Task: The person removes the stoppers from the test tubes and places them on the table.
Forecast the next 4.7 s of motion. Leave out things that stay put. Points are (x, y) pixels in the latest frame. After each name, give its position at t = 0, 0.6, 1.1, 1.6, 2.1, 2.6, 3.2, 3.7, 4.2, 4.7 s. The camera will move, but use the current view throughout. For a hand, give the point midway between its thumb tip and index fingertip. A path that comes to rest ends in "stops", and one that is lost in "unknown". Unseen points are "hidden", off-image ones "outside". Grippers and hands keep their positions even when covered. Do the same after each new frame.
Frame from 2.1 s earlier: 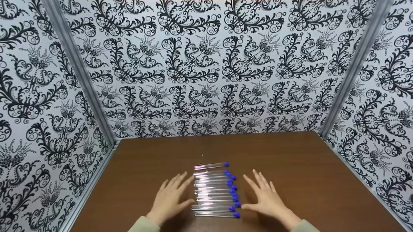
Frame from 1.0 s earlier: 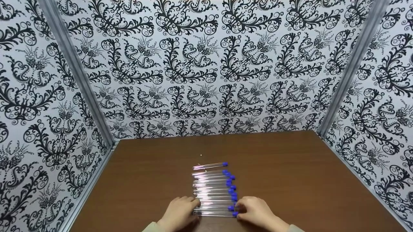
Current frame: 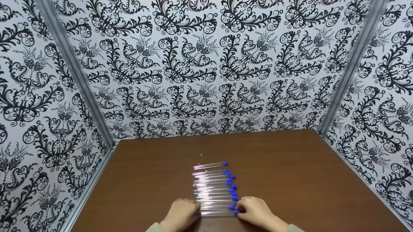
clear test tube: (216, 213) (216, 196) (217, 187) stops
blue stopper: (236, 212) (238, 194) (239, 187) (239, 186) (240, 187) (241, 188) (241, 187) (241, 187) (242, 185) (246, 186)
left hand: (196, 215) (198, 199) (201, 190) (200, 188) (201, 188) (202, 190) (202, 190) (204, 191) (201, 191) (200, 190)
right hand: (239, 215) (241, 197) (239, 188) (240, 188) (242, 189) (243, 190) (244, 189) (244, 188) (246, 186) (247, 187)

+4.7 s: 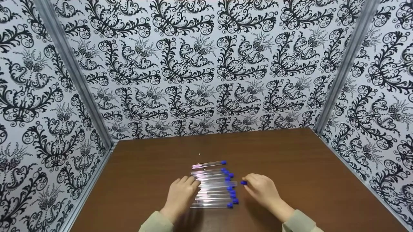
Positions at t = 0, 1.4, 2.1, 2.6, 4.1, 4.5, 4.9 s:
clear test tube: (216, 185) (217, 196) (218, 206) (218, 209) stops
blue stopper: (244, 183) (255, 191) (255, 194) (256, 193) hidden hidden hidden
left hand: (199, 188) (202, 201) (202, 207) (203, 210) (202, 213) (201, 213) (194, 208)
right hand: (245, 184) (255, 195) (255, 197) (256, 195) (242, 200) (238, 202) (235, 204)

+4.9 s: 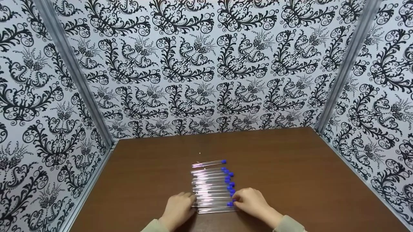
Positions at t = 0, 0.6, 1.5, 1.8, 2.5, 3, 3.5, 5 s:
clear test tube: (211, 204) (211, 204) (211, 204) (212, 200) (213, 194) (216, 188) (218, 184) (219, 183)
blue stopper: (230, 204) (230, 204) (229, 203) (232, 199) (234, 192) (237, 188) (240, 183) (241, 181)
left hand: (194, 207) (191, 205) (191, 205) (193, 204) (196, 199) (199, 192) (203, 187) (203, 186)
right hand: (235, 203) (233, 204) (232, 204) (234, 202) (236, 195) (239, 190) (240, 184) (243, 183)

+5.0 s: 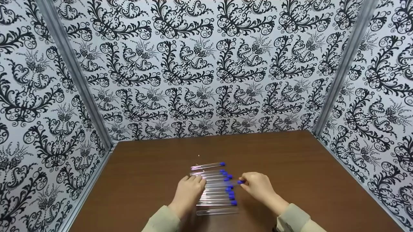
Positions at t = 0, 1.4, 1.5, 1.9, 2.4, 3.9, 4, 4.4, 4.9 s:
clear test tube: (217, 184) (218, 184) (218, 184) (217, 186) (215, 191) (216, 207) stops
blue stopper: (240, 182) (243, 179) (245, 179) (247, 180) (250, 181) (252, 188) stops
left hand: (202, 187) (201, 189) (202, 188) (202, 190) (201, 197) (202, 208) stops
right hand: (242, 185) (244, 180) (245, 179) (248, 182) (251, 185) (252, 189) stops

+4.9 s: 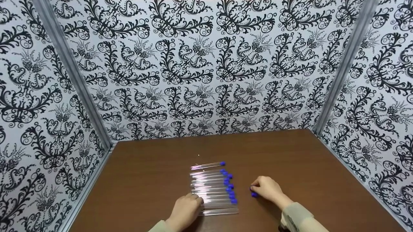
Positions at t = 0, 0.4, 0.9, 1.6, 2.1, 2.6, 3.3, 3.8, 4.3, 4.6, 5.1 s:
clear test tube: (214, 202) (214, 202) (214, 202) (214, 202) (214, 202) (214, 203) (213, 200) (214, 194) (213, 192) (213, 189) (215, 186)
blue stopper: (234, 202) (234, 202) (234, 202) (234, 202) (234, 202) (233, 202) (234, 199) (235, 193) (233, 191) (234, 187) (236, 185)
left hand: (202, 208) (202, 208) (202, 210) (202, 209) (197, 205) (194, 206) (195, 205) (194, 198) (194, 193) (195, 190) (197, 189)
right hand: (252, 190) (252, 190) (253, 187) (241, 198) (237, 201) (235, 202) (234, 202) (236, 196) (234, 193) (234, 190) (237, 186)

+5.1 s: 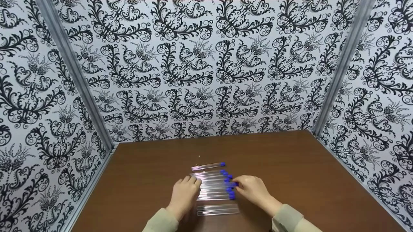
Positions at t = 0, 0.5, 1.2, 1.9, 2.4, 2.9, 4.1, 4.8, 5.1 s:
clear test tube: (215, 186) (215, 185) (215, 186) (214, 184) (215, 184) (215, 185) (214, 191) (215, 200) (215, 202)
blue stopper: (236, 184) (236, 184) (236, 185) (235, 183) (236, 183) (237, 183) (247, 180) (251, 181) (251, 183)
left hand: (198, 188) (199, 188) (199, 190) (199, 188) (198, 188) (197, 188) (200, 195) (202, 201) (201, 203)
right hand: (237, 185) (237, 186) (238, 187) (237, 184) (237, 184) (239, 185) (248, 183) (252, 185) (251, 185)

